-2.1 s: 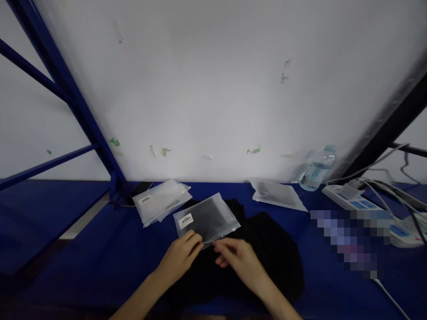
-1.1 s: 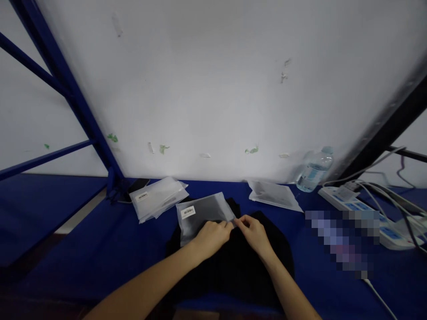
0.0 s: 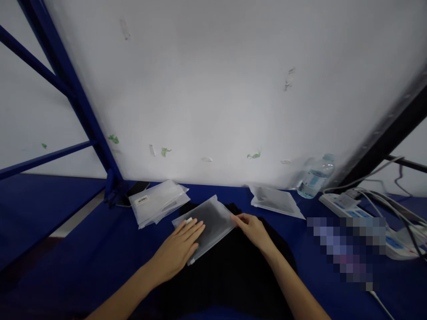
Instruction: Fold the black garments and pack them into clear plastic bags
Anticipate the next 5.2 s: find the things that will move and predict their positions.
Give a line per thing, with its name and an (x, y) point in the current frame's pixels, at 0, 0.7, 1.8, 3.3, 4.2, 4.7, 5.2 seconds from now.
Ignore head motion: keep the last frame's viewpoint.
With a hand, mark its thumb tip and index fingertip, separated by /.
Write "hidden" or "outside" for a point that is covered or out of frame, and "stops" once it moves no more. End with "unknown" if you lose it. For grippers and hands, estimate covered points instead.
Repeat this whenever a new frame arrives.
clear plastic bag with black garment: (207, 226) (218, 216) (262, 188) (267, 190) stops
left hand: (197, 243)/(208, 225) (196, 247)/(199, 223) (197, 250)/(199, 225) (178, 237)/(183, 231) (172, 314)/(187, 296) (164, 312)/(183, 292) (167, 278)/(173, 271)
right hand: (232, 215)/(233, 222) (238, 203)/(239, 206) (263, 199)/(260, 188) (261, 219)/(258, 216) (267, 214)/(263, 212) (285, 288)/(278, 271) (286, 267)/(279, 266)

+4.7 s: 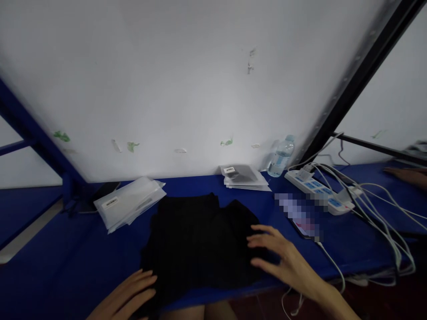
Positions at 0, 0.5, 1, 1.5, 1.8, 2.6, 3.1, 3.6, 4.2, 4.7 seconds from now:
black garment: (204, 247) (202, 248) (203, 244) (203, 246) (201, 246) (199, 244) (169, 253) (180, 248) (156, 257) (154, 261)
left hand: (141, 310)/(159, 287) (139, 278)/(147, 269) (162, 214)/(161, 212) (161, 215)/(160, 214) (161, 221)/(162, 222) (158, 217)/(159, 229) (158, 218)/(157, 231) (160, 221)/(162, 232) (168, 223)/(170, 233) (174, 231)/(175, 229)
right hand: (253, 258)/(248, 245) (252, 240)/(247, 241) (238, 206)/(241, 207) (240, 218)/(240, 210) (240, 219)/(243, 214) (244, 203)/(247, 205) (181, 221)/(186, 221) (213, 213)/(218, 213) (174, 240)/(178, 218) (165, 276)/(167, 245)

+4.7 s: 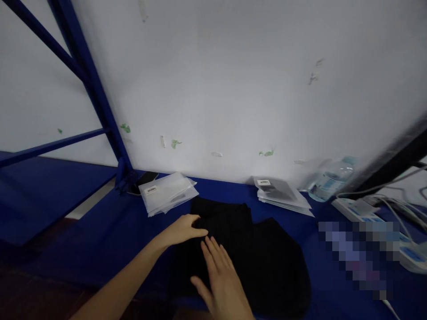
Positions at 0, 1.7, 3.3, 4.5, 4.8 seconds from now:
black garment: (197, 256) (229, 260) (227, 243) (217, 221) (219, 220)
clear plastic bag with barcode label: (167, 192) (217, 221) (215, 218) (215, 223) (217, 222)
left hand: (208, 231)/(207, 229) (222, 240)/(222, 245) (220, 238)/(224, 244) (246, 238)/(247, 235) (229, 244)/(227, 245)
right hand: (198, 273)/(200, 243) (240, 253)/(232, 244) (227, 238)/(235, 250) (252, 229)/(251, 237) (250, 228)/(251, 237)

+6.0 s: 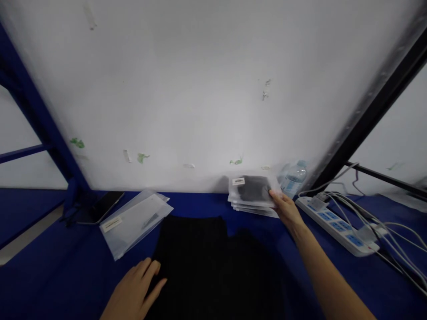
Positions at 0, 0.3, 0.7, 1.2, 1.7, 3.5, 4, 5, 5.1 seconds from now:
black garment: (217, 271) (217, 271) (217, 271) (202, 280) (199, 286) (207, 297) (208, 293) (196, 294) (186, 292)
left hand: (158, 281)/(162, 272) (157, 279)/(163, 269) (160, 280)/(160, 279) (163, 227)/(167, 222) (155, 234)/(160, 231) unknown
right hand: (267, 190)/(261, 193) (261, 190)/(266, 188) (240, 195)/(241, 189) (213, 218)/(215, 218) (225, 228)/(220, 226) (272, 305)/(265, 297) (263, 254)/(266, 251) (227, 241)/(227, 245) (208, 253)/(207, 258)

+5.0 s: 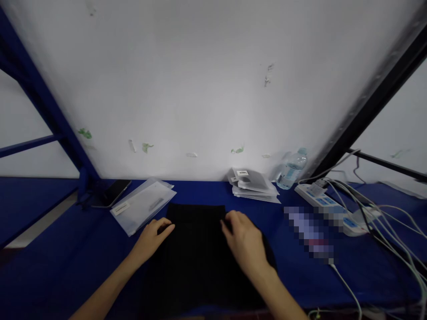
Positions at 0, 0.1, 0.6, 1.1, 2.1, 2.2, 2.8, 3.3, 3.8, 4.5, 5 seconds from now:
black garment: (200, 262) (191, 262) (199, 263) (195, 261) (172, 268) (180, 265) (192, 252) (215, 252) (216, 252) (212, 247) (211, 241)
clear plastic bag with barcode label: (142, 206) (142, 206) (142, 206) (142, 206) (142, 206) (142, 206) (144, 202) (181, 220) (197, 225) stops
left hand: (175, 224)/(175, 228) (174, 224)/(174, 228) (173, 224)/(176, 224) (174, 225)/(176, 232) (180, 240)/(179, 233) (179, 240)/(177, 235) (155, 211)/(152, 211) (184, 230)/(185, 235) (199, 240)/(202, 243) (199, 240)/(206, 243) (201, 240)/(206, 245)
right hand: (228, 220)/(228, 223) (211, 230)/(210, 234) (230, 229)/(237, 227) (224, 225)/(229, 224) (180, 268)/(184, 244) (195, 253)/(202, 233) (188, 247)/(189, 239) (219, 248)/(217, 236) (217, 253)/(216, 240) (215, 243)/(211, 236) (219, 238)/(215, 240)

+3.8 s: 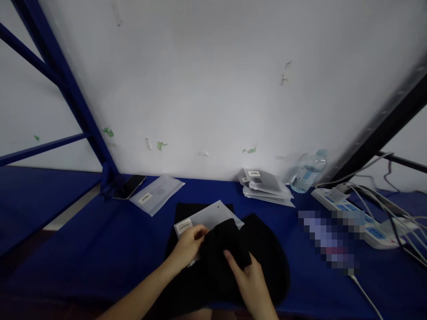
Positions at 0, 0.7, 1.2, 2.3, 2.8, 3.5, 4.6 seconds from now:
black garment: (225, 249) (221, 243) (220, 238) hidden hidden hidden hidden
clear plastic bag with barcode label: (207, 221) (210, 219) (209, 220) (207, 230) (206, 228) (201, 240) (221, 185)
left hand: (208, 236)/(211, 239) (209, 235)/(215, 239) (211, 236)/(215, 241) (180, 252)/(179, 264) (183, 250)/(181, 266) (167, 253)/(167, 254) (192, 260)/(191, 230)
right hand: (226, 249)/(225, 238) (225, 240)/(221, 233) (228, 235)/(224, 237) (205, 264)/(197, 259) (201, 258)/(196, 265) (245, 241)/(241, 235) (234, 185)/(234, 187)

